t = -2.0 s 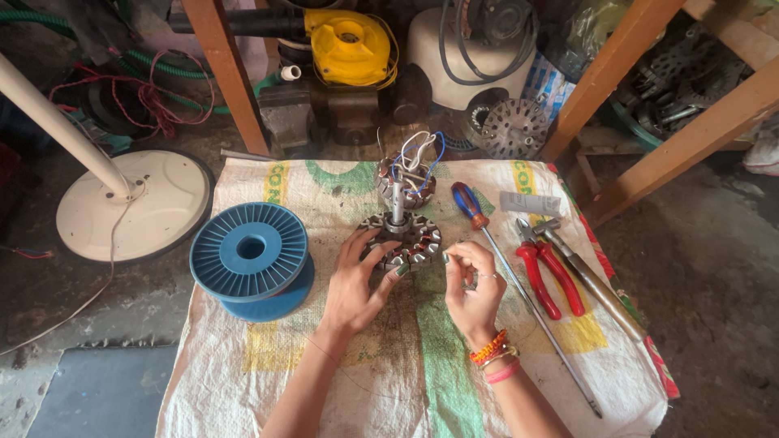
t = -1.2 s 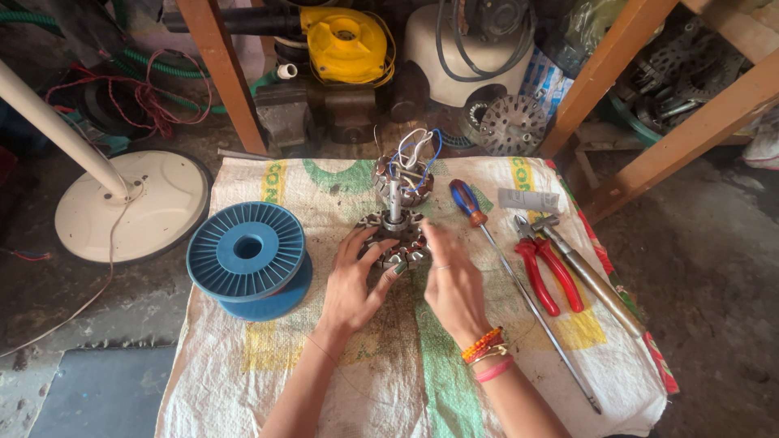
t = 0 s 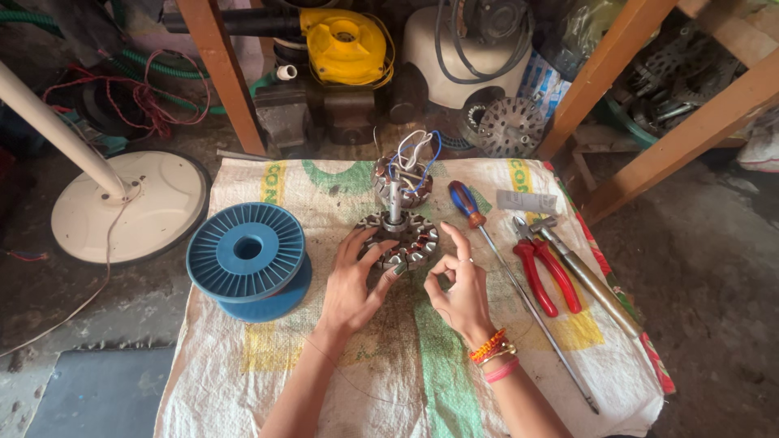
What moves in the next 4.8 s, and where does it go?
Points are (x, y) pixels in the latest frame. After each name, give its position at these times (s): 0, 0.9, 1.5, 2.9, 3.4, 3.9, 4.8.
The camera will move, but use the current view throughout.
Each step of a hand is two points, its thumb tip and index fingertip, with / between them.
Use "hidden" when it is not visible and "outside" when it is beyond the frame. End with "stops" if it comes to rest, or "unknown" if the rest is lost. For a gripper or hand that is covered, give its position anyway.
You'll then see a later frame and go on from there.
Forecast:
thin copper wire strand: (426, 275) (447, 257) (458, 247) (447, 252) (442, 250) (436, 246) (420, 241)
right hand: (431, 276)/(447, 222) (451, 261)/(478, 229) (470, 251)/(502, 226) (451, 256)/(471, 243) (447, 255)/(458, 246) (444, 248)/(450, 241) (424, 242)/(429, 229)

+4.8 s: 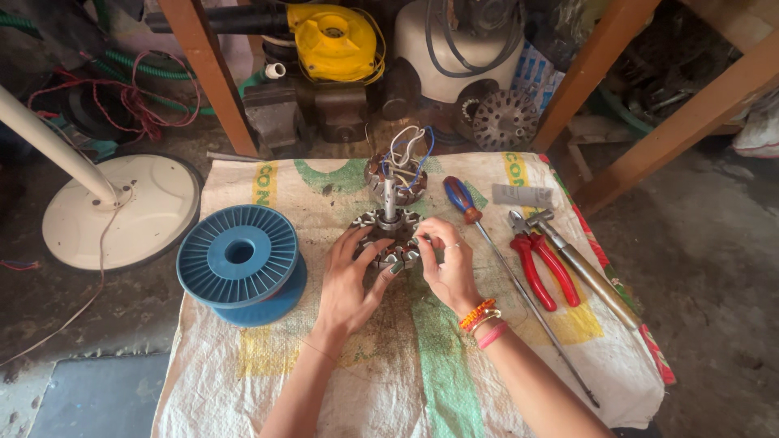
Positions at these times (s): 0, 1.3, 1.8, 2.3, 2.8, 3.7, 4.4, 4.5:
thin copper wire strand: (416, 237) (428, 254) (423, 259) (414, 267) (412, 275) (406, 280) (443, 258) (447, 257)
left hand: (393, 269)/(387, 241) (389, 276)/(399, 245) (388, 275)/(399, 245) (389, 274)/(398, 249) (389, 273)/(394, 253) (384, 278)/(401, 256) (389, 277)/(398, 243) (390, 276)/(398, 243)
right hand: (421, 238)/(425, 225) (433, 261)/(450, 214) (429, 262)/(443, 223) (420, 268)/(430, 240) (414, 283)/(420, 254) (409, 286)/(413, 272) (451, 262)/(455, 254) (457, 260)/(462, 251)

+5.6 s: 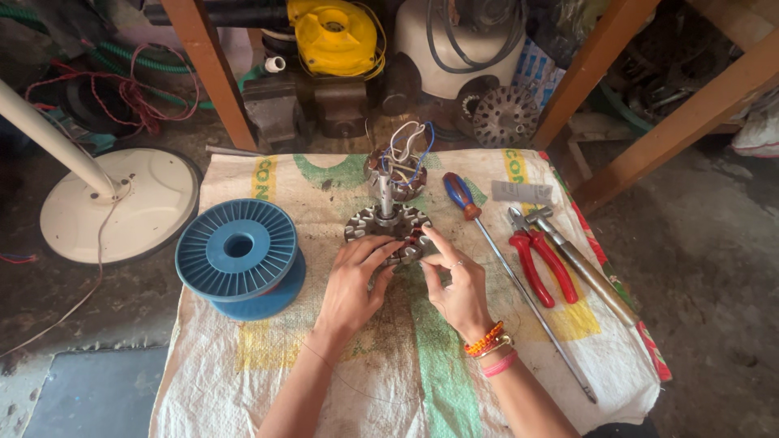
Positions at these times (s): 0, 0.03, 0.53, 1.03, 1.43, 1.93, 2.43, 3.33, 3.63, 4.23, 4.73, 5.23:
blue spool of copper wire: (239, 257) (239, 257) (239, 257) (239, 257) (239, 257) (245, 254) (282, 252) (254, 254) (273, 246) (281, 247) (309, 260) (291, 263)
thin copper wire strand: (420, 260) (420, 260) (422, 259) (442, 286) hidden hidden hidden (341, 282) (345, 273) (349, 278) (362, 242) (365, 269)
left hand: (390, 271)/(398, 242) (390, 272)/(398, 242) (393, 269)/(394, 235) (380, 296)/(370, 247) (251, 346)/(240, 320) (288, 263)/(266, 238) (252, 242)/(294, 226) (231, 257)/(268, 232) (318, 254)/(276, 235) (254, 246)/(286, 220) (307, 254)/(305, 241) (251, 260)/(310, 232)
right hand: (427, 265)/(427, 226) (427, 265)/(427, 226) (430, 264)/(435, 258) (452, 289)/(460, 246) (460, 262)/(456, 218) (326, 324)/(320, 275) (359, 261)/(369, 213) (348, 281)/(358, 270) (349, 276)/(363, 283) (355, 279)/(362, 274) (373, 244)/(390, 246) (366, 276)/(368, 275)

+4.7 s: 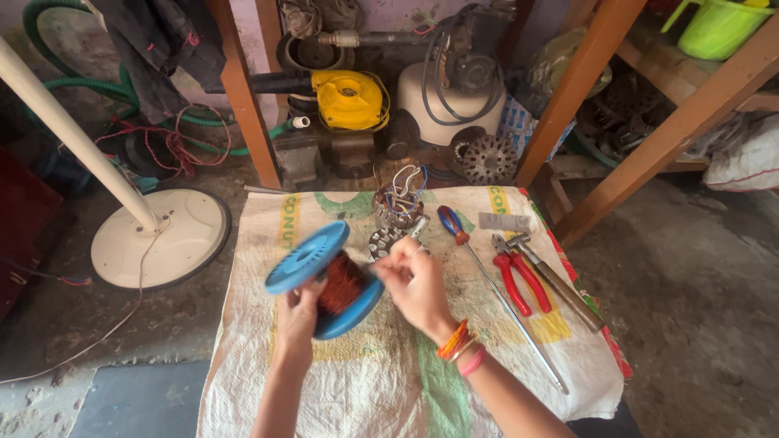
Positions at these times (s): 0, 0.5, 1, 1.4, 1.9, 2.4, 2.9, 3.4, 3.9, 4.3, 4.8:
blue spool of copper wire: (326, 279) (314, 277) (319, 269) (329, 298) (315, 281) (325, 273) (333, 298) (311, 276) (331, 285) (344, 312) (326, 305)
thin copper wire strand: (370, 266) (372, 292) (360, 302) (369, 281) (370, 297) (353, 320) (378, 281) (365, 308) (357, 311) (364, 290) (373, 293)
left hand: (322, 278)/(319, 268) (275, 282)/(325, 258) (350, 294)/(311, 275) (306, 286)/(332, 287) (284, 280)/(320, 266) (344, 294)/(331, 281) (297, 290)/(332, 280) (279, 286)/(314, 265) (352, 305)/(318, 287) (308, 298)/(334, 305) (292, 299)/(311, 303)
right hand: (380, 268)/(395, 269) (373, 299)/(375, 298) (364, 307)/(365, 310) (374, 285)/(384, 274) (372, 307)/(380, 291) (358, 319)/(364, 314) (386, 281)/(395, 270) (367, 312)/(375, 308) (362, 312)/(374, 312) (374, 291)/(395, 286) (377, 300)/(384, 290)

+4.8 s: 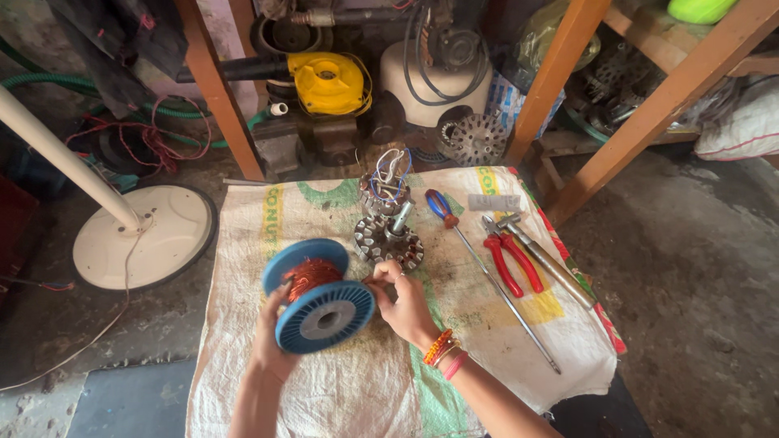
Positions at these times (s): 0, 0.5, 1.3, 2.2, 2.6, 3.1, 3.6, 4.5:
blue spool of copper wire: (318, 296) (271, 266) (266, 271) stops
thin copper wire strand: (365, 281) (367, 293) (396, 265) (388, 270) (392, 277) (401, 284) (395, 283) (410, 272)
left hand: (283, 292)/(304, 294) (292, 286)/(263, 267) (398, 288)/(389, 242) (379, 282)/(383, 254) (376, 282)/(383, 256) (377, 283)/(383, 257) (390, 284)/(380, 257) (379, 282)/(377, 259)
right hand: (370, 288)/(376, 278) (375, 296)/(373, 289) (402, 271)/(402, 261) (395, 274)/(401, 261) (398, 283)/(407, 270) (406, 289)/(410, 263) (398, 290)/(400, 254) (417, 275)/(418, 248)

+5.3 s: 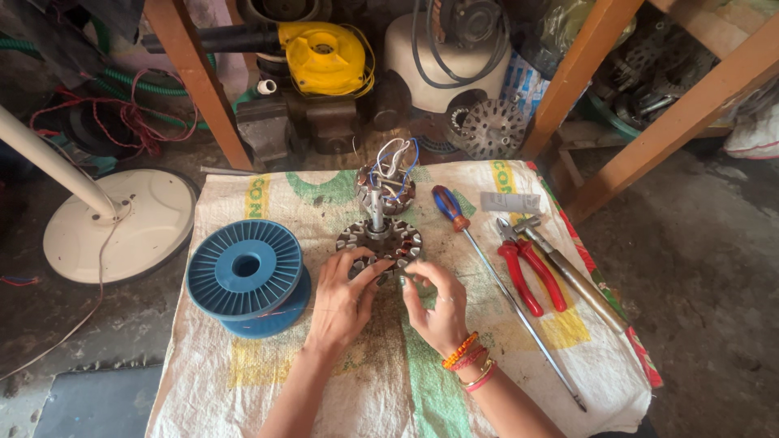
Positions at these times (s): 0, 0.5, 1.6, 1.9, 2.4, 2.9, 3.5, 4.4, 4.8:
thin copper wire strand: (402, 273) (392, 277) (401, 279) (428, 264) (412, 264) (366, 295) (381, 282) (432, 263) (435, 262)
right hand: (405, 281)/(417, 261) (400, 281)/(405, 257) (404, 283)/(409, 255) (432, 267)/(447, 247) (434, 263)/(440, 242) (392, 311)/(382, 303) (386, 283)/(388, 264) (433, 267)/(443, 257) (438, 266)/(460, 261)

